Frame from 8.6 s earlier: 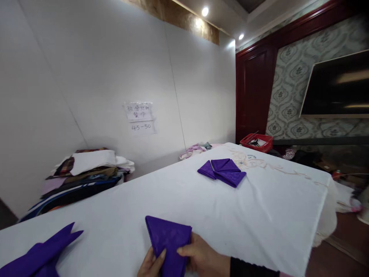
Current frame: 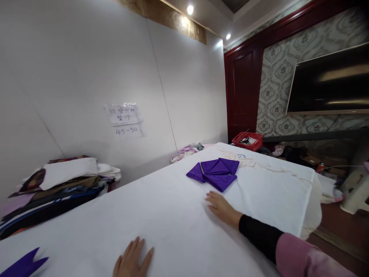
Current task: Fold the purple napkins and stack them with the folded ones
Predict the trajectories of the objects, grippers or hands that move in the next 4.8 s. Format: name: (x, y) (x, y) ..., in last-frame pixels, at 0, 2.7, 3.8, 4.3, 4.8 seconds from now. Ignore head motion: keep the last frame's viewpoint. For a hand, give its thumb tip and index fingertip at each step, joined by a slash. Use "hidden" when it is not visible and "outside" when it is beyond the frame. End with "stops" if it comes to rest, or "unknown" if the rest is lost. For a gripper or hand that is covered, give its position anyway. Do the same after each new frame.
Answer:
purple cloth napkin: (23, 266) outside outside outside outside
left hand: (146, 255)/(144, 242) outside outside outside/(173, 255) outside

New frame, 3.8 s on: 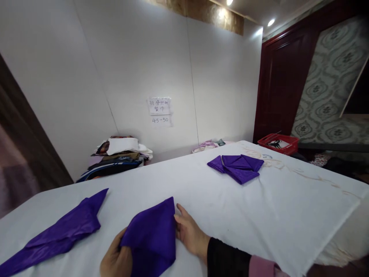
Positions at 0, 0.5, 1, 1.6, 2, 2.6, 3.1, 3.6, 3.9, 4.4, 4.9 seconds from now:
purple cloth napkin: (151, 237) (168, 224) (177, 227) (167, 241) (166, 233) (189, 219) (188, 218) (186, 227) (178, 234) (165, 160) (178, 207)
left hand: (128, 239)/(130, 228) (192, 229)/(196, 211) (162, 230)/(167, 221) (158, 229)/(162, 221) (173, 238)/(180, 229) (155, 225)/(158, 224) (183, 236)/(180, 220) (146, 222)/(149, 222) (115, 208)/(117, 210) (81, 131)/(84, 133) (97, 255)/(100, 252)
right hand: (176, 218)/(175, 203) (192, 207)/(180, 208) unknown

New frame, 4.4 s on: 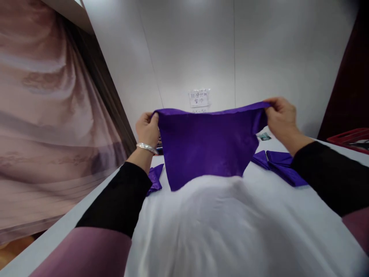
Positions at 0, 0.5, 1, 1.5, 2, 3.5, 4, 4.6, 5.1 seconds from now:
purple cloth napkin: (209, 145) (219, 186) (221, 208) (230, 215) (241, 210) (230, 223) (252, 231) (241, 221) (203, 219)
left hand: (158, 117)/(159, 119) (167, 199)/(167, 199) (164, 240)/(168, 222) (188, 265)/(198, 249) (217, 241)/(219, 229) (191, 178)/(191, 174) (240, 206)/(240, 197) (215, 199)/(214, 199) (185, 214)/(186, 216)
right hand: (265, 110)/(260, 107) (282, 216)/(270, 213) (298, 256)/(279, 250) (305, 251)/(281, 232) outside/(219, 223) (248, 275)/(233, 260) (309, 237)/(298, 227) (291, 228)/(279, 212) (229, 170)/(225, 167)

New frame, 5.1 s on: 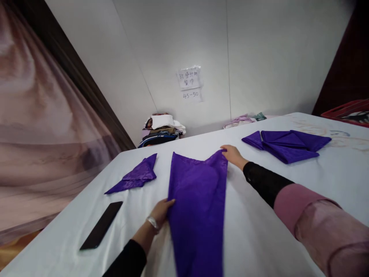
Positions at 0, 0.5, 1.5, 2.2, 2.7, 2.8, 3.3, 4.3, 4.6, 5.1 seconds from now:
purple cloth napkin: (197, 204) (229, 198) (202, 178) (208, 188) (203, 189) (202, 189) (200, 182) (198, 174) (203, 178) (208, 188)
left hand: (179, 201)/(181, 203) (204, 194)/(214, 201) (160, 193)/(157, 193) (167, 197)/(167, 193) (176, 200)/(176, 198) (175, 200)/(176, 200) (163, 198)/(165, 197) (164, 199)/(165, 197) (164, 197)/(164, 196) (195, 210)/(193, 194)
right hand: (222, 154)/(217, 152) (251, 219)/(241, 202) (266, 184)/(263, 190) (244, 175)/(239, 175) (219, 166)/(218, 164) (218, 165)/(218, 165) (208, 154)/(209, 156) (192, 194)/(189, 182) (193, 223)/(190, 200) (195, 222)/(193, 197)

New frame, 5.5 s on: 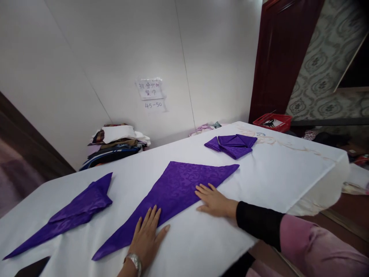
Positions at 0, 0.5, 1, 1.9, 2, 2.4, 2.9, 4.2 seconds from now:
left hand: (166, 227)/(160, 210) (165, 227)/(160, 209) (166, 227)/(160, 209) (171, 234)/(163, 213) (171, 233)/(162, 213) (151, 243)/(142, 226) (116, 262)/(101, 258) (172, 213)/(166, 200)
right hand: (197, 211)/(194, 192) (225, 183)/(224, 172) (234, 175)/(235, 166) (187, 227)/(181, 209) unknown

